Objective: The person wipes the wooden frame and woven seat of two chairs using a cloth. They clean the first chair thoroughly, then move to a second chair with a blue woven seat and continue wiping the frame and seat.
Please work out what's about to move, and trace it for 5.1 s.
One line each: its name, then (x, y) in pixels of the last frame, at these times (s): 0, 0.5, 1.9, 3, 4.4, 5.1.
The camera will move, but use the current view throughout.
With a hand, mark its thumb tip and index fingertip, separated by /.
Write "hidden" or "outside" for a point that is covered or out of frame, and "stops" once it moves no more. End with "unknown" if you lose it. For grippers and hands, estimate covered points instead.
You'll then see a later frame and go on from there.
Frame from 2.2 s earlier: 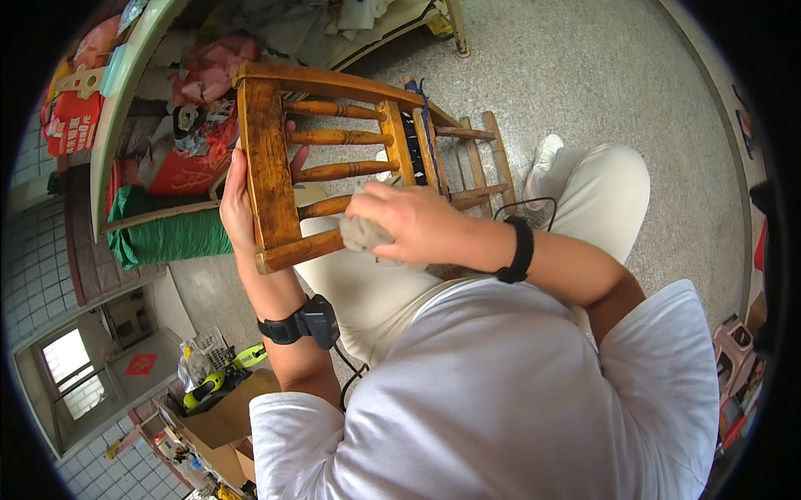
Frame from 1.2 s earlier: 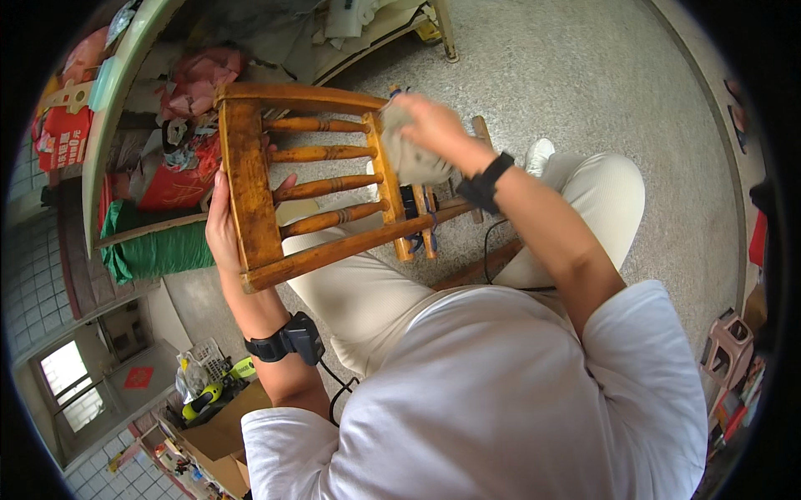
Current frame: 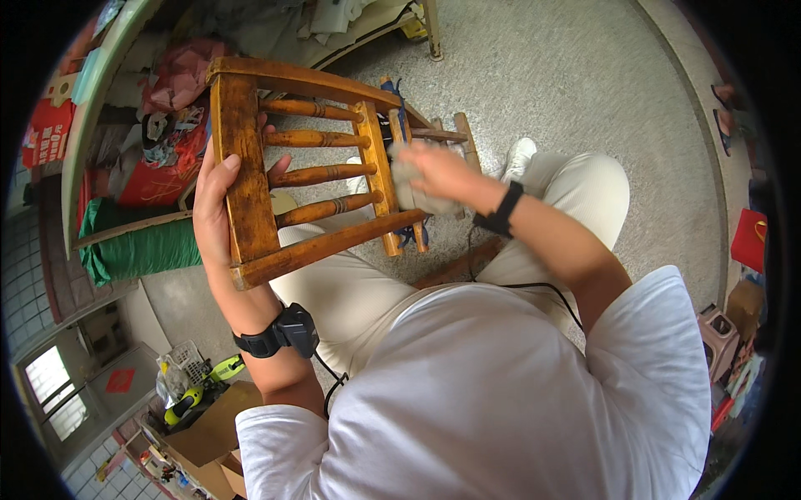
grey-beige wiping cloth: (413, 182) (409, 141) (379, 123) (371, 111) (399, 184) (406, 167)
left hand: (233, 153)/(240, 109) (236, 148)/(240, 104) (238, 148)/(242, 101) (239, 156)/(239, 111) (241, 152)/(246, 106) (263, 135)/(269, 88)
right hand: (411, 180)/(395, 159) (401, 134)/(393, 113) (379, 134)/(361, 111) (377, 122)/(373, 96) (395, 196)/(390, 168) (403, 177)/(410, 149)

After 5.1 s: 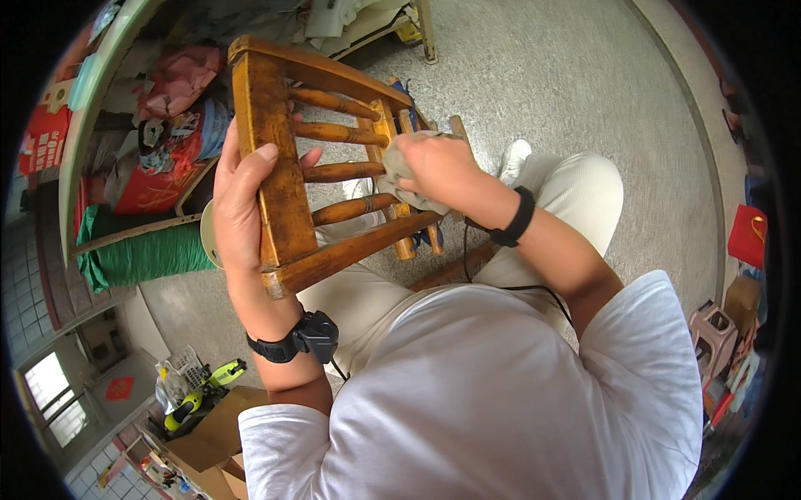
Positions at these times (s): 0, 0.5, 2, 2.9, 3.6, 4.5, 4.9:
small wooden chair with blue woven seat: (353, 162) (351, 164) (340, 168) (354, 172) stops
grey-beige wiping cloth: (405, 172) (390, 146) (421, 148) (336, 80) (380, 122) (348, 202) (397, 190)
left hand: (269, 144)/(273, 96) (266, 147)/(266, 98) (268, 151)/(265, 104) (238, 181)/(231, 137) (213, 206)/(214, 164) (215, 180)/(225, 134) (212, 191)/(221, 145)
right hand: (402, 182)/(409, 154) (382, 153)/(393, 123) (381, 119)/(400, 118) (338, 125)/(325, 92) (378, 140)/(374, 115) (347, 251)/(333, 221) (396, 224)/(384, 201)

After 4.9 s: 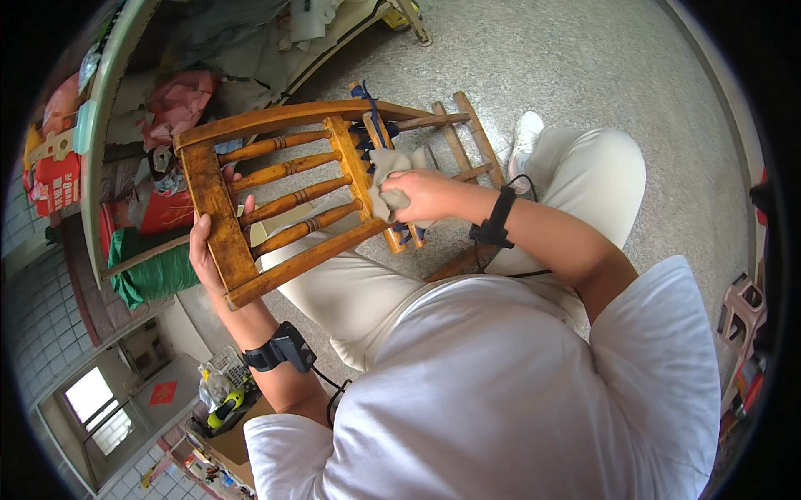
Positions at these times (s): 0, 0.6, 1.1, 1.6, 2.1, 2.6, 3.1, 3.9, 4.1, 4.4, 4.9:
small wooden chair with blue woven seat: (332, 177) (328, 161) (319, 145) (335, 171) (334, 177) (327, 132) (323, 110) (308, 123) (304, 122) (303, 117) (298, 104)
grey-beige wiping cloth: (393, 182) (302, 182) (243, 224) (384, 192) (405, 168) (455, 106) (382, 121) (422, 117) (420, 126) (377, 141) (365, 131)
left hand: (204, 215)/(209, 172) (209, 195)/(218, 151) (206, 214)/(212, 161) (227, 236)/(241, 195) (316, 260)/(270, 232) (302, 179)/(284, 160) (243, 141)/(252, 131) (222, 148)/(231, 139) (221, 146)/(231, 139) (216, 146)/(229, 143) (211, 138)/(227, 132)
right hand: (395, 217)/(382, 195) (314, 234)/(292, 205) (286, 298)/(240, 273) (393, 237)/(382, 202) (402, 183)/(404, 149) (446, 88)/(447, 80) (367, 154)/(368, 120) (416, 145)/(387, 121) (416, 143)/(401, 118) (376, 160)/(362, 137) (363, 134)/(368, 121)

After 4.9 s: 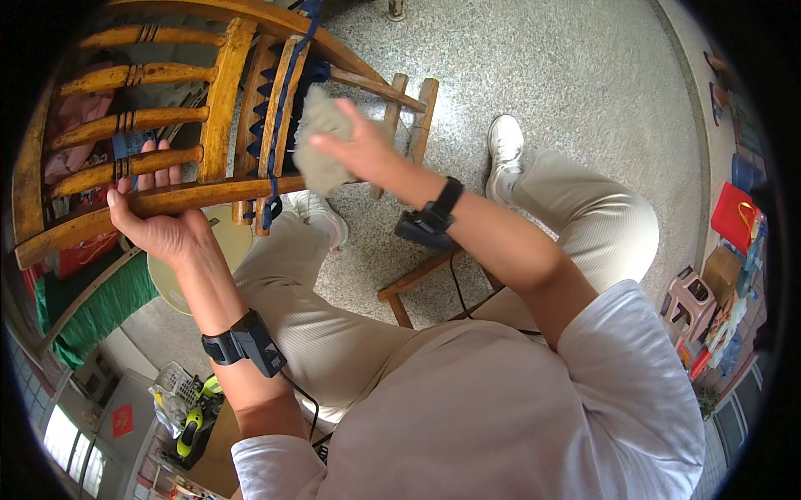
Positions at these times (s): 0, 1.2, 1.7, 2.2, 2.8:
small wooden chair with blue woven seat: (232, 112) (227, 125) (240, 108) (263, 107) (293, 86)
grey-beige wiping cloth: (322, 140) (359, 124) hidden hidden (401, 132)
left hand: (109, 193)/(130, 171) (111, 190)/(136, 166) (128, 176)/(154, 148) (143, 188)/(158, 131) (200, 122)/(207, 118)
right hand: (321, 148)/(323, 123) (267, 151)/(269, 141) (290, 135)/(289, 121) (296, 102)/(277, 108) (376, 127)/(393, 116)

